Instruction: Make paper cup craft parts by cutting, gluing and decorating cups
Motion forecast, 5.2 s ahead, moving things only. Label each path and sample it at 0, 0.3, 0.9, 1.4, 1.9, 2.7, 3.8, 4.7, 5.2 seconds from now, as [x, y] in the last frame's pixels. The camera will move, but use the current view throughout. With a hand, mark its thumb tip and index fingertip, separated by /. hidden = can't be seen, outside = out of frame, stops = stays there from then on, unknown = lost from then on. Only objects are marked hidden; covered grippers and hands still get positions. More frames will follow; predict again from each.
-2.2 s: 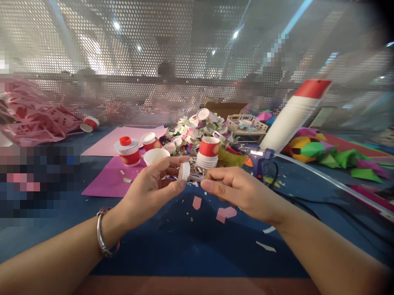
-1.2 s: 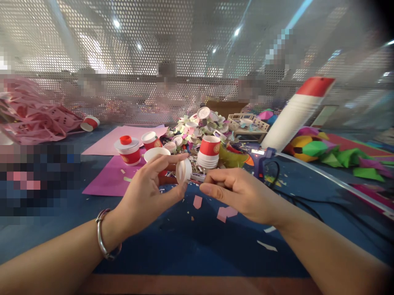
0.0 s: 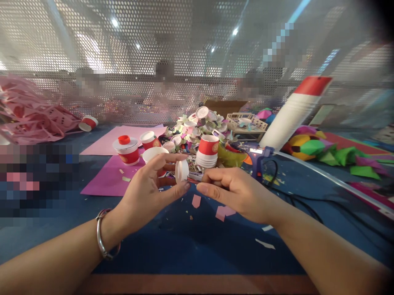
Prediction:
white paper cup base disc: [182, 171] [181, 170] [185, 175] [184, 176] [185, 180] [184, 207] [186, 186] stops
left hand: [190, 183]/[188, 158] [188, 183]/[187, 158] [185, 190]/[191, 163] [181, 189]/[194, 165] [191, 184]/[197, 178] [200, 205]/[192, 210] [193, 178]/[190, 187] [195, 185]/[195, 192] [194, 186]/[192, 194]
right hand: [194, 188]/[208, 200] [202, 179]/[213, 194] [201, 179]/[216, 196] [203, 182]/[215, 200] [203, 187]/[218, 194] [190, 197]/[195, 197] [198, 182]/[197, 179] [197, 192]/[204, 193] [199, 191]/[206, 195]

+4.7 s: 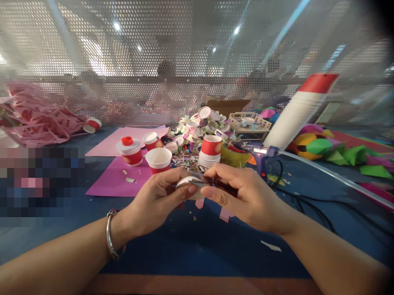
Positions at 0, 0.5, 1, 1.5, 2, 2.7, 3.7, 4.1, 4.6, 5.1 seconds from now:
white paper cup base disc: [190, 185] [189, 186] [188, 188] [185, 188] [193, 188] [191, 176] [185, 170] [180, 169] [189, 182] [192, 187]
small metal snips: [206, 180] [207, 180] [204, 177] [206, 175] [207, 176] [211, 171] [203, 178] [203, 179] [209, 175] [208, 178]
left hand: [198, 186]/[198, 193] [198, 186]/[196, 194] [199, 188]/[193, 200] [199, 188]/[192, 191] [197, 185]/[198, 190] [192, 183]/[184, 186] [191, 183]/[182, 185] [178, 180]/[183, 179] [192, 175]/[192, 176] [194, 178]/[202, 189]
right hand: [201, 193]/[208, 193] [203, 192]/[210, 196] [203, 188]/[210, 198] [203, 182]/[214, 189] [201, 185]/[211, 190] [208, 180]/[215, 185] [203, 185]/[210, 196] [201, 188]/[210, 199] [206, 186]/[218, 188] [205, 191]/[215, 190]

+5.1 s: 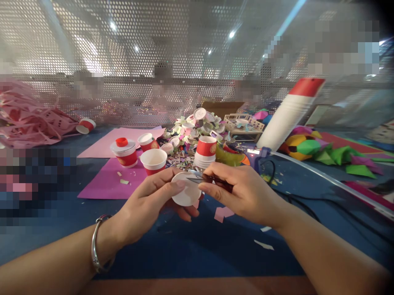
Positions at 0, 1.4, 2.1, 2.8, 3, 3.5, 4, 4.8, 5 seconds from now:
white paper cup base disc: [186, 188] [186, 193] [184, 194] [180, 194] [178, 191] [184, 205] [185, 206] [180, 188] [181, 189]
small metal snips: [203, 179] [201, 180] [199, 178] [199, 180] [198, 177] [198, 180] [199, 180] [213, 160] [208, 162]
left hand: [188, 180]/[196, 190] [193, 185]/[195, 193] [189, 179]/[194, 194] [189, 177]/[192, 195] [187, 175]/[192, 193] [196, 186]/[198, 206] [196, 189]/[198, 207] [189, 177]/[185, 185] [193, 183]/[187, 185]
right hand: [199, 192]/[209, 190] [199, 192]/[206, 192] [197, 189]/[205, 194] [198, 190]/[208, 196] [199, 185]/[209, 193] [190, 191]/[196, 192] [193, 194]/[199, 195] [204, 168]/[211, 177] [199, 170]/[200, 171]

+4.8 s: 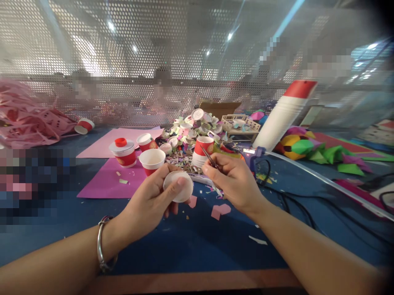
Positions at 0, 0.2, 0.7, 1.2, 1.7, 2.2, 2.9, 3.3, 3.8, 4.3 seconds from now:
white paper cup base disc: [178, 186] [178, 187] [176, 194] [177, 195] [187, 204] [182, 187] [180, 193] [179, 182] [184, 182] [188, 195]
small metal snips: [209, 159] [204, 161] [194, 179] [195, 181] [201, 174] [203, 169] [197, 176] [200, 167] [202, 165] [200, 172]
left hand: [186, 175]/[182, 183] [190, 181]/[184, 184] [190, 188]/[187, 192] [194, 186]/[187, 204] [201, 204]/[192, 212] [193, 190]/[188, 191] [192, 195]/[189, 194] [186, 187]/[184, 171] [188, 184]/[190, 167] [186, 173]/[198, 193]
right hand: [200, 166]/[207, 175] [196, 169]/[197, 170] [188, 186]/[190, 187] [190, 192]/[193, 192] [194, 181]/[199, 185] [194, 173]/[196, 179] [188, 186]/[192, 187] [192, 175]/[193, 180] [193, 173]/[193, 177] [190, 180]/[195, 187]

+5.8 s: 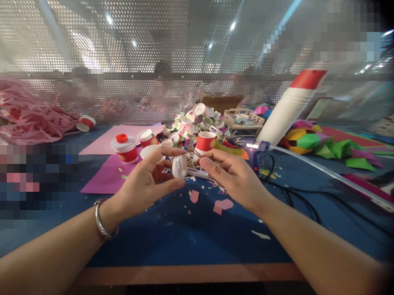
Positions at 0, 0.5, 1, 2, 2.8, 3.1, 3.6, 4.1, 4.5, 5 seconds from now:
white paper cup base disc: [179, 166] [178, 166] [179, 167] [177, 164] [176, 165] [175, 165] [170, 173] [171, 175] [174, 178] [178, 185]
small metal snips: [199, 157] [194, 168] [194, 169] [193, 170] [194, 171] [194, 171] [197, 171] stops
left hand: [187, 182]/[184, 155] [183, 180]/[185, 153] [183, 183]/[185, 155] [181, 180]/[181, 151] [182, 182]/[182, 151] [182, 181]/[178, 151] [181, 170]/[172, 158] [181, 167]/[174, 158] [183, 169]/[176, 161] [186, 172]/[177, 164]
right hand: [199, 160]/[197, 167] [193, 170]/[197, 174] [193, 171]/[198, 178] [193, 176]/[199, 182] [195, 175]/[200, 184] [196, 176]/[202, 185] [193, 176]/[203, 184] [193, 177]/[201, 182] stops

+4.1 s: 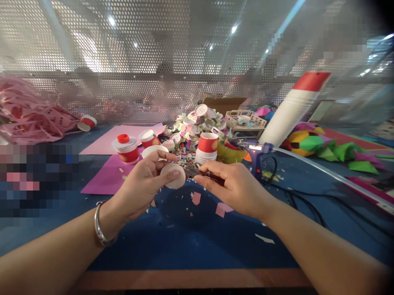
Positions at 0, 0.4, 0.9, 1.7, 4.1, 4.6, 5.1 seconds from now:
white paper cup base disc: [173, 176] [176, 179] [180, 187] [179, 187] [173, 204] stops
right hand: [196, 179]/[203, 184] [195, 182]/[202, 187] [196, 181]/[202, 187] [195, 184]/[201, 190] [197, 175]/[207, 179] [196, 174]/[206, 180] [197, 170]/[207, 176]

